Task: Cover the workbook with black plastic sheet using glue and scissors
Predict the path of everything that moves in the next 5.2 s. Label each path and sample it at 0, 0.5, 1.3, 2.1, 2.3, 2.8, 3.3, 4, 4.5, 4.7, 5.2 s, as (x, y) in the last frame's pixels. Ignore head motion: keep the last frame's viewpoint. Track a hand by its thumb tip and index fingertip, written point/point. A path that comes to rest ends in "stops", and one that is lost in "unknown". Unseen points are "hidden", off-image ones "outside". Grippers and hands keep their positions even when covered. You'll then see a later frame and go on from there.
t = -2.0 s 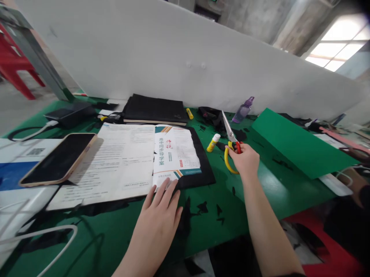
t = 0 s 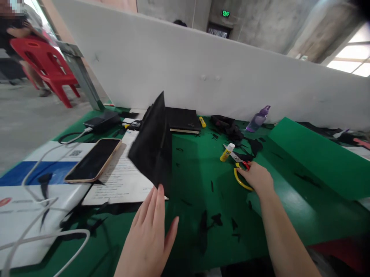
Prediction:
workbook with black plastic cover: (142, 162) (133, 167) (137, 166) (153, 167) (156, 168) (170, 168) (171, 169) (171, 169) (171, 169) (171, 169) (175, 166)
scissors with red and yellow handles: (239, 163) (242, 158) (253, 149) (249, 151) (249, 151) (249, 150) (247, 151) (247, 151) (241, 152) stops
left hand: (177, 220)/(166, 188) (130, 230)/(128, 207) (92, 208)/(81, 190) (123, 208)/(120, 196) (133, 212)/(131, 208) (181, 229)/(184, 209) (170, 231)/(174, 210) (153, 231)/(154, 218) (180, 234)/(180, 216) (185, 236)/(183, 216) (206, 236)/(200, 214)
right hand: (239, 168)/(247, 170) (241, 165)/(250, 166) (242, 157)/(256, 150) (240, 158)/(253, 150) (240, 158)/(253, 151) (240, 157)/(253, 151) (238, 158)/(251, 151) (238, 158)/(251, 152) (234, 161)/(246, 153) stops

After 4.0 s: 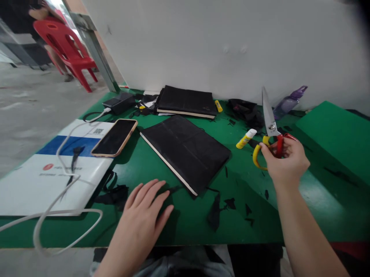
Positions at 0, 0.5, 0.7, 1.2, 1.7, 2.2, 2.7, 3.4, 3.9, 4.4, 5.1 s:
workbook with black plastic cover: (186, 151) (186, 151) (186, 151) (189, 149) (190, 146) (190, 148) (190, 154) (189, 165) (189, 163) (193, 161) (192, 161)
scissors with red and yellow handles: (272, 138) (265, 139) (264, 138) (262, 139) (261, 139) (259, 140) (258, 141) (254, 142) (255, 141) (257, 140) (258, 140)
left hand: (168, 205)/(169, 194) (194, 211)/(194, 195) (199, 213)/(197, 196) (219, 217)/(214, 196) (165, 165)/(161, 148) (159, 149)/(152, 135) unknown
right hand: (260, 145)/(277, 139) (255, 147)/(271, 140) (255, 147)/(271, 141) (254, 148)/(269, 140) (254, 148)/(268, 140) (252, 148)/(265, 142) (251, 149)/(262, 142) (248, 151)/(261, 142) (249, 151)/(261, 143) (251, 149)/(263, 142) (252, 149)/(263, 143)

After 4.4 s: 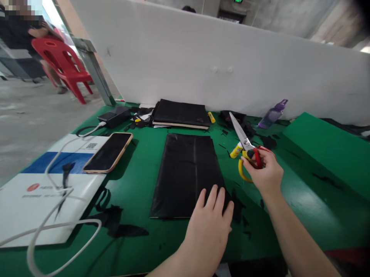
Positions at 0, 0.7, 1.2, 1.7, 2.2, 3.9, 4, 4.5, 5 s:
workbook with black plastic cover: (188, 173) (188, 174) (188, 174) (192, 173) (193, 174) (195, 174) (198, 174) (213, 171) (220, 167)
scissors with red and yellow handles: (248, 150) (249, 151) (249, 151) (249, 151) (249, 152) (267, 146) stops
left hand: (233, 223)/(231, 202) (234, 212)/(231, 201) (213, 204)/(223, 185) (185, 204)/(193, 180) (171, 192)/(157, 165) (165, 196)/(170, 180) (168, 196)/(172, 180) (191, 191)/(192, 177) (204, 190)/(206, 174)
right hand: (243, 159)/(254, 153) (244, 159)/(254, 153) (244, 159)/(254, 153) (244, 159)/(254, 153) (243, 160)/(255, 152) (259, 152)/(262, 150) stops

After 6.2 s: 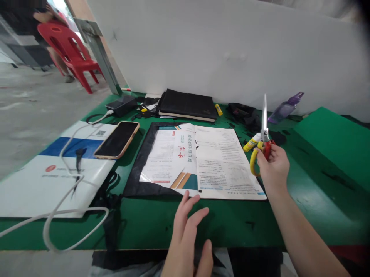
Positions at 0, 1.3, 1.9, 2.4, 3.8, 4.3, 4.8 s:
scissors with red and yellow handles: (264, 141) (281, 146) (260, 172) (222, 202) (216, 204) (216, 203) (225, 206)
right hand: (255, 150)/(265, 144) (274, 154)/(270, 147) (239, 189)/(247, 170) (222, 217)/(228, 194) (219, 218)/(224, 194) (219, 219)/(223, 193) (229, 219)/(233, 198)

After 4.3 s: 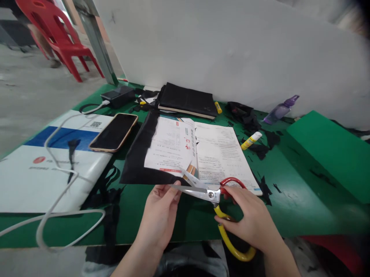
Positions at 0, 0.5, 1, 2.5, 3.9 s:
scissors with red and yellow handles: (216, 199) (225, 201) (227, 205) (231, 205) (215, 193)
left hand: (183, 186)/(172, 184) (184, 186)/(176, 180) (183, 185)/(174, 173) (174, 182)/(172, 185) (176, 185)/(170, 172)
right hand: (219, 213)/(224, 188) (229, 213)/(233, 193) (231, 217)/(233, 197) (237, 220)/(235, 196) (220, 209)/(220, 188)

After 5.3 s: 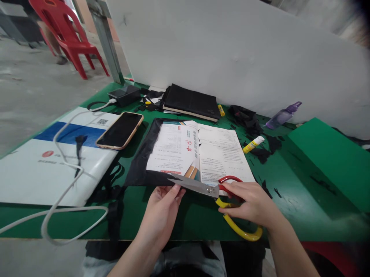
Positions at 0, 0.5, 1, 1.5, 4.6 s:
scissors with red and yellow handles: (216, 194) (216, 194) (215, 194) (215, 195) (301, 145)
left hand: (182, 186)/(174, 173) (181, 184)/(176, 172) (180, 183)/(177, 172) (182, 186)/(174, 168) (251, 188)/(248, 185)
right hand: (220, 209)/(221, 190) (221, 208)/(222, 190) (220, 209)/(222, 192) (220, 210)/(222, 192) (293, 153)/(292, 148)

